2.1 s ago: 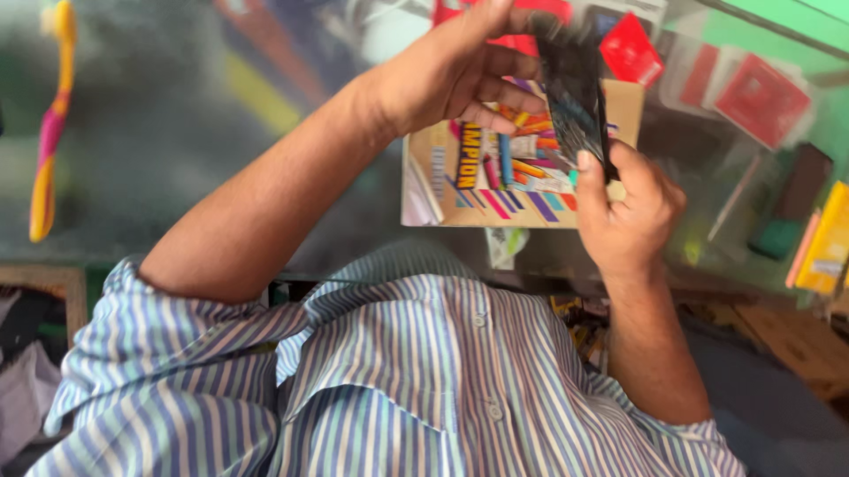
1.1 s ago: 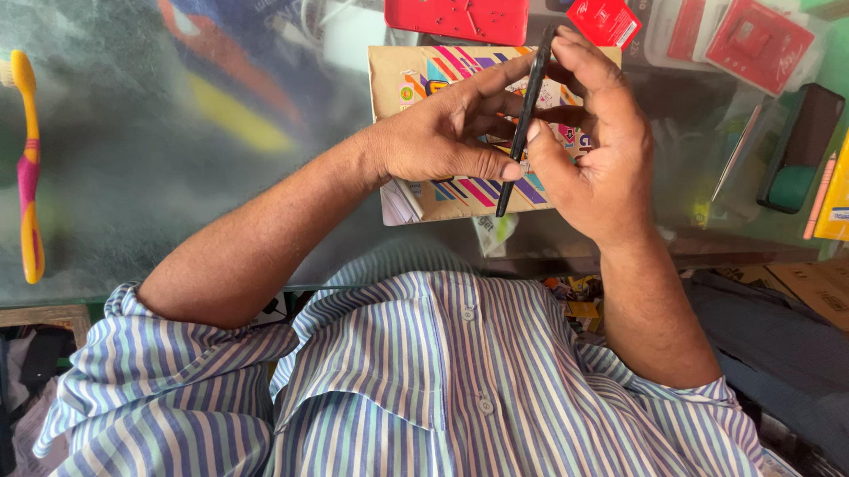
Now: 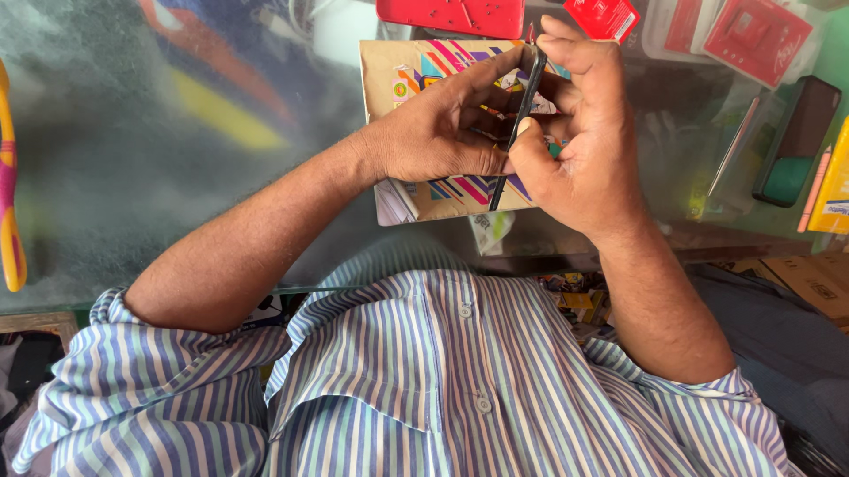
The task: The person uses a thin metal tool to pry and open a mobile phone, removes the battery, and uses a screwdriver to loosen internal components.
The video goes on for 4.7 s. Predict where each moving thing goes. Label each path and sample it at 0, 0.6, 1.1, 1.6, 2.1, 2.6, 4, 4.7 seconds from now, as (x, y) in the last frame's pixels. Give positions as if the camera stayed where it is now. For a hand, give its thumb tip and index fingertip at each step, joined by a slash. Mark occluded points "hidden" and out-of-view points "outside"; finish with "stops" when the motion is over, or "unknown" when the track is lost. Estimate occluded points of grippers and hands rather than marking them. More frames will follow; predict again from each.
black phone with cracked screen: (517, 125) (519, 123) (515, 126) (513, 118) (532, 116) (524, 99) (527, 135) (522, 133)
left hand: (509, 168)/(530, 47) (509, 165)/(519, 42) (506, 169)/(522, 45) (499, 168)/(544, 94) (490, 139)/(523, 105) (496, 88)/(501, 19) (496, 200)/(530, 100) (496, 207)/(512, 84)
right hand: (528, 124)/(556, 62) (528, 125)/(555, 64) (531, 125)/(550, 50) (507, 143)/(562, 46) (555, 116)/(608, 38) (551, 125)/(578, 78) (564, 120)/(587, 73) (572, 125)/(579, 89)

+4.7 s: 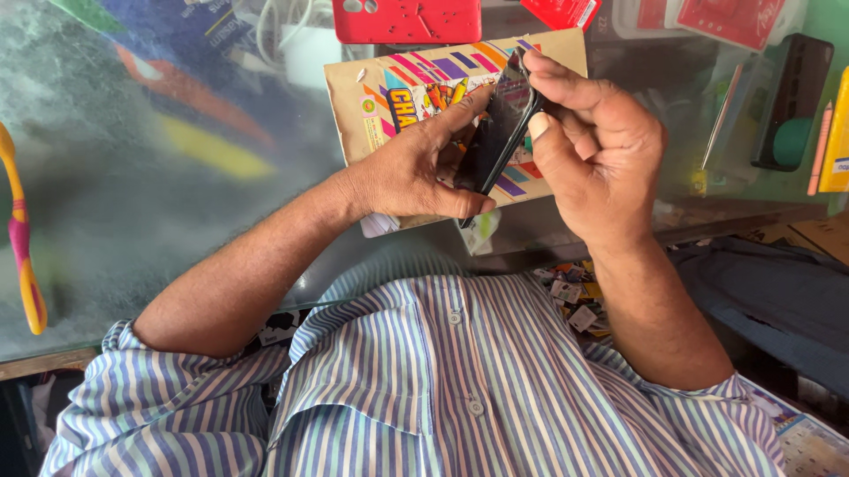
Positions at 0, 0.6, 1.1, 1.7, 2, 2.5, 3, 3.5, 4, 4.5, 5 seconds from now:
black phone with cracked screen: (497, 135) (505, 127) (503, 131) (505, 90) (463, 95) (479, 97) (465, 104) (466, 115) (462, 108) (458, 109) (457, 101)
left hand: (481, 210)/(487, 86) (498, 202)/(485, 76) (494, 208)/(486, 94) (460, 119)/(417, 0) (453, 77)/(414, 26) (421, 57)/(421, 50) (471, 151)/(432, 14) (470, 156)/(450, 26) (468, 157)/(454, 18) (462, 158)/(457, 18) (468, 144)/outside
right hand: (543, 123)/(543, 87) (548, 106)/(543, 63) (549, 110)/(565, 49) (545, 150)/(546, 124) (493, 170)/(498, 138) (514, 185)/(557, 88) (478, 201)/(483, 119) (481, 206)/(476, 122) (483, 202)/(473, 124) (477, 201)/(471, 125) (492, 190)/(487, 132)

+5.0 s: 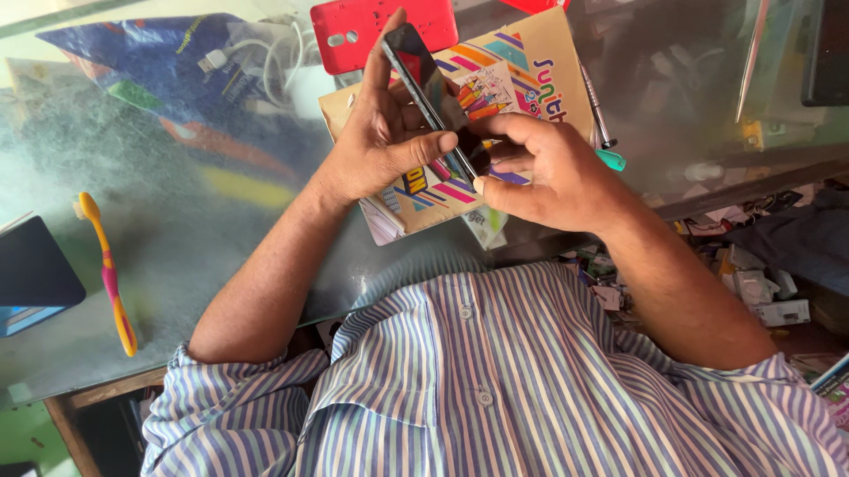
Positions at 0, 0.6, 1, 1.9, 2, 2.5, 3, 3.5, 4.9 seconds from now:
black phone with cracked screen: (431, 106) (444, 113) (455, 155) (494, 171) (495, 169) (484, 173) (484, 177) (475, 175) (472, 163)
thin metal blade tool with teal handle: (594, 154) (594, 154) (594, 154) (594, 154) (594, 154) (560, 134) (598, 140) (661, 150) (615, 165)
left hand: (448, 145)/(394, 19) (435, 105)/(405, 60) (486, 175)/(494, 150) (451, 211)/(475, 176) (449, 212)/(476, 177) (468, 227)/(502, 204) (451, 231)/(494, 207) (453, 233)/(487, 210) (431, 212)/(454, 169)
right hand: (480, 185)/(470, 129) (516, 142)/(520, 129) (536, 178)/(541, 163) (622, 112)/(619, 94) (608, 136)/(613, 124) (557, 140)/(563, 122) (638, 185)/(624, 157) (581, 193)/(586, 174) (534, 182)/(538, 166)

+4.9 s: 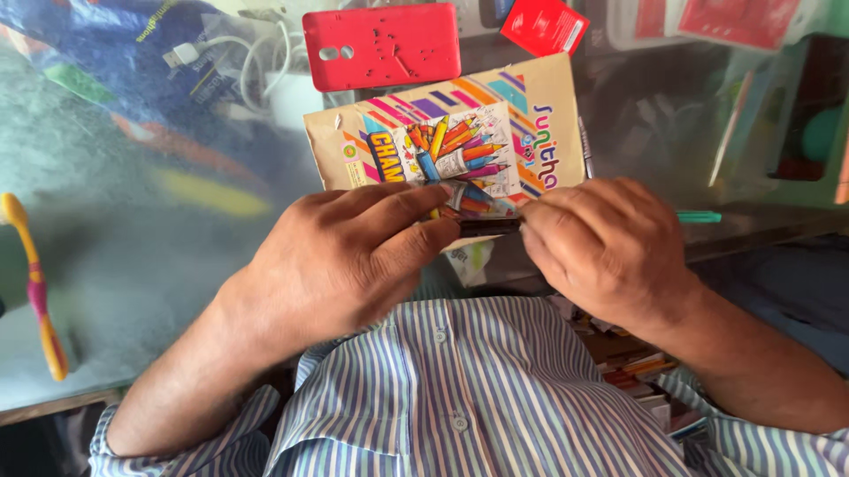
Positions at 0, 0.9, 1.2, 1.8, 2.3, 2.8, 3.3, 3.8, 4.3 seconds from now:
black phone with cracked screen: (464, 212) (467, 198) (460, 198) (467, 200) (478, 202) (486, 202) (493, 208) stops
thin metal blade tool with teal handle: (610, 219) (584, 246) (561, 237) (564, 229) (556, 227) (553, 223) (550, 227) (552, 233) (544, 235)
left hand: (418, 258)/(445, 220) (426, 226)/(426, 213) (420, 227)/(420, 212) (426, 231)/(427, 216) (441, 228)/(438, 215) (442, 230)/(448, 221) (453, 234)/(458, 225) (502, 232)/(450, 212) (487, 219)/(443, 187)
right hand: (526, 225)/(531, 212) (540, 247)/(544, 227) (508, 244)/(526, 230) (500, 235)/(514, 219) (499, 226)/(512, 216) (499, 221)/(511, 210) (503, 225)/(511, 214) (509, 235)/(509, 213) (503, 238)/(505, 214)

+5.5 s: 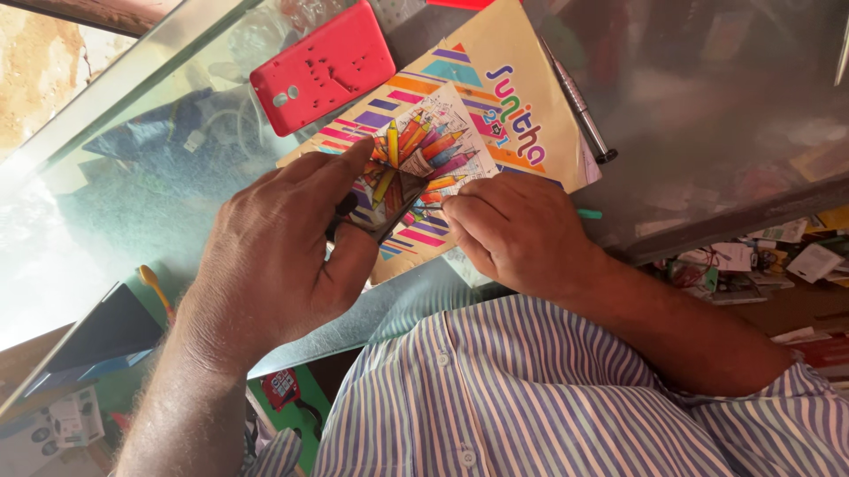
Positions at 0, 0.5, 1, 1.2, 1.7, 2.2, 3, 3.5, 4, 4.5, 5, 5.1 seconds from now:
black phone with cracked screen: (382, 196) (380, 198) (374, 209) (374, 210) (375, 208) (379, 206) (337, 206) (305, 216) (362, 222) (410, 182) (400, 196) (401, 193)
thin metal blade tool with teal handle: (507, 208) (502, 199) (506, 192) (507, 190) (515, 175) (514, 198) (523, 165) (513, 177) (525, 172) (608, 158) (585, 151) (582, 152)
left hand: (352, 224)/(365, 141) (341, 227)/(363, 139) (365, 235)/(345, 133) (361, 243)/(346, 140) (359, 236)/(350, 131) (353, 228)/(349, 118) (278, 249)/(293, 157) (266, 260)/(264, 178) (357, 234)/(335, 144) (343, 226)/(370, 131) (329, 230)/(355, 146) (326, 225)/(356, 147)
right hand: (451, 226)/(450, 209) (441, 216)/(436, 195) (454, 208)/(448, 194) (450, 203)/(450, 193) (456, 198)/(444, 183) (452, 209)/(445, 186) (461, 183)/(436, 154) (447, 186)/(436, 161) (470, 179)/(456, 164) (531, 180)/(513, 152) (502, 178)/(482, 165) (493, 178)/(474, 168)

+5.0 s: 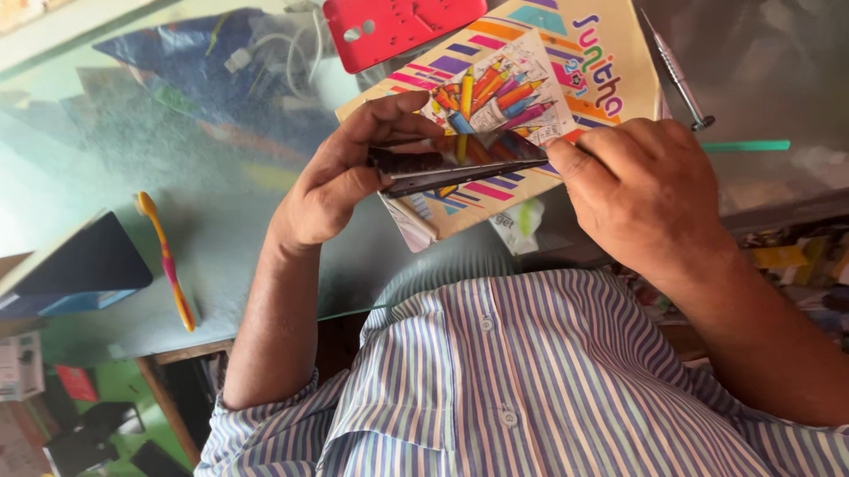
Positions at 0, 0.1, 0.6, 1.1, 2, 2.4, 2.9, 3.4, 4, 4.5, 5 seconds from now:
black phone with cracked screen: (459, 162) (460, 159) (447, 166) (450, 166) (494, 171) (499, 175) (491, 177) (494, 187) stops
thin metal blade tool with teal handle: (670, 148) (671, 147) (657, 161) (633, 154) (607, 111) (612, 109) (593, 114) hidden hidden hidden (617, 119)
left hand: (375, 183)/(418, 98) (371, 178)/(418, 99) (357, 180)/(413, 96) (361, 181)/(399, 98) (423, 198)/(408, 118) (425, 212)/(417, 133) (418, 223)/(411, 138) (425, 249)/(411, 156) (428, 236)/(414, 153) (439, 244)/(414, 157) (461, 266)/(414, 179)
right hand: (568, 162)/(556, 145) (559, 160)/(547, 146) (561, 175)/(535, 157) (569, 165)/(555, 157) (582, 130)/(583, 128) (586, 123)/(584, 123) (580, 123)/(569, 118) (579, 124)/(574, 122) (581, 123)/(574, 118) (583, 126)/(574, 122) (577, 141)/(556, 133)

